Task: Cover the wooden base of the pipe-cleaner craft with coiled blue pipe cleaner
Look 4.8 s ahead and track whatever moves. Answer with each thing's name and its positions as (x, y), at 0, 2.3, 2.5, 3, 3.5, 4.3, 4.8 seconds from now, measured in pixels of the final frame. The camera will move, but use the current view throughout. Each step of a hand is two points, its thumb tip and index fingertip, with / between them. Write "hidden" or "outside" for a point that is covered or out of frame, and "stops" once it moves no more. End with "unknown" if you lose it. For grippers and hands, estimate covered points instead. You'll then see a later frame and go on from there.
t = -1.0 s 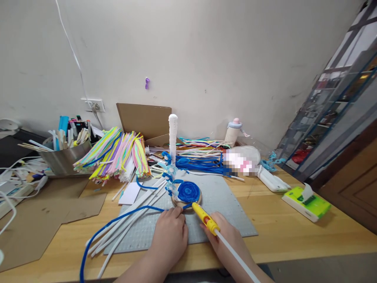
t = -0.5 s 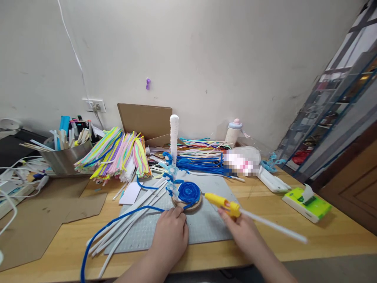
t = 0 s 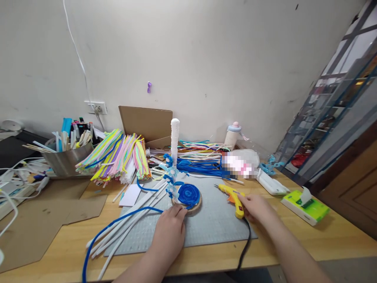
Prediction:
long blue pipe cleaner: (112, 224) (115, 219) (119, 227) (134, 241) (132, 237) stops
left hand: (179, 221)/(189, 212) (177, 206)/(174, 205) (179, 206)/(177, 203) (181, 205)/(179, 207) (178, 202)/(176, 204) stops
right hand: (236, 193)/(240, 204) (194, 203)/(191, 204) (194, 204)/(191, 205) (192, 205)/(192, 206) (191, 205)/(193, 208) (196, 202)/(190, 205) (204, 202)/(194, 201)

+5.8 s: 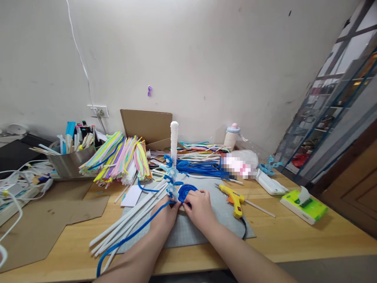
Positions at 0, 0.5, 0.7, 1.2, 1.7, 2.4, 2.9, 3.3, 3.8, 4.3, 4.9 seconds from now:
right hand: (185, 202)/(185, 206) (185, 202)/(186, 206) (186, 203)/(186, 207) (185, 202)/(186, 207) (186, 203)/(186, 207) (192, 202)/(188, 203) (188, 202)/(186, 204) (189, 200)/(186, 204) (194, 200)/(191, 204) (194, 198)/(190, 200) (191, 201)/(189, 202)

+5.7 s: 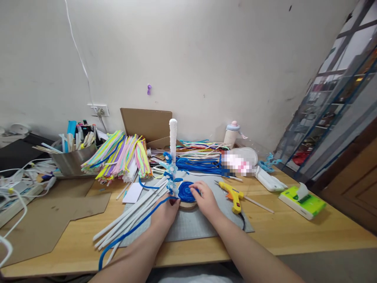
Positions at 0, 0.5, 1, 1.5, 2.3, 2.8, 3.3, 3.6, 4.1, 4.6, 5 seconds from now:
yellow hot glue gun: (233, 194) (233, 194) (233, 194) (231, 192) (241, 191) (198, 187) (190, 191) (189, 190) (188, 189) (192, 185) (189, 188)
pipe-cleaner craft with round wooden base and white post: (187, 193) (186, 203) (184, 210) (186, 212) stops
long blue pipe cleaner: (134, 230) (129, 221) (131, 215) stops
left hand: (178, 199)/(176, 200) (172, 201)/(171, 205) (170, 199)/(171, 204) (174, 206)/(172, 209) stops
right hand: (191, 188)/(188, 188) (197, 195)/(195, 190) (193, 217)/(192, 197) (230, 198)/(230, 203) (244, 184)/(233, 191) (196, 199)/(198, 201) (187, 195)/(195, 203) (186, 193)/(191, 199) (185, 193)/(189, 197) (188, 189)/(193, 194) (186, 193)/(191, 197)

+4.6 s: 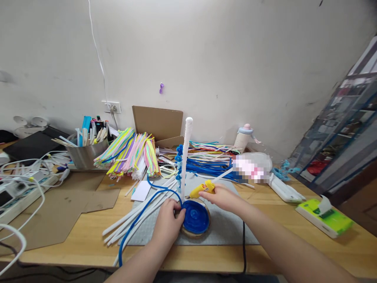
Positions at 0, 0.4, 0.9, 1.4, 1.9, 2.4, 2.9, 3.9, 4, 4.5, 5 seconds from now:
yellow hot glue gun: (204, 189) (201, 191) (204, 190) (209, 190) (210, 191) (212, 192) (217, 194) (221, 196) (221, 196) (225, 198) (225, 200)
right hand: (200, 193)/(203, 198) (197, 196)/(201, 200) (200, 193)/(201, 196) (205, 193)/(208, 199) (206, 194)/(213, 204) (207, 194)/(215, 203) (213, 197)/(219, 205) (216, 199)/(226, 209) (217, 199)/(227, 209) (221, 200)/(230, 211) (221, 202)/(226, 213)

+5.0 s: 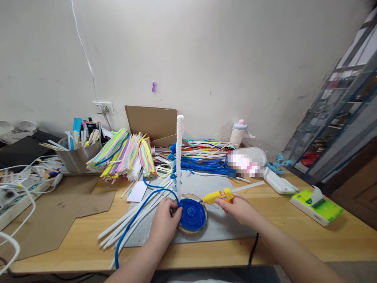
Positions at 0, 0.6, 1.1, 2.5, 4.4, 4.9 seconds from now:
yellow hot glue gun: (220, 197) (223, 201) (224, 201) (243, 201) (237, 196) (237, 196)
long blue pipe cleaner: (136, 214) (136, 213) (136, 213) (137, 213) (281, 206) (251, 215)
right hand: (216, 199)/(222, 209) (218, 204)/(217, 206) (220, 203)/(219, 207) (237, 200)/(237, 214) (301, 226)/(308, 245) (277, 236)/(270, 252)

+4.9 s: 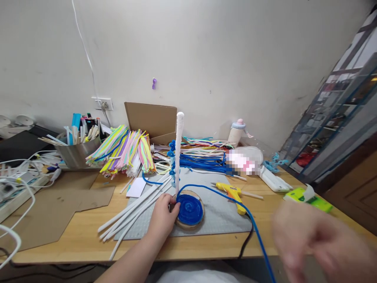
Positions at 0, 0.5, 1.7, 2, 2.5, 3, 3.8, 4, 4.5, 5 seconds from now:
long blue pipe cleaner: (246, 210) (184, 189) (185, 190) (185, 192) (188, 194) (190, 195) (195, 196) stops
right hand: (269, 226)/(262, 242) (187, 186)/(185, 186) (191, 188)/(187, 189) (193, 189)/(187, 192) (194, 192)/(188, 194) (197, 195)/(191, 195) (199, 196)/(195, 196) stops

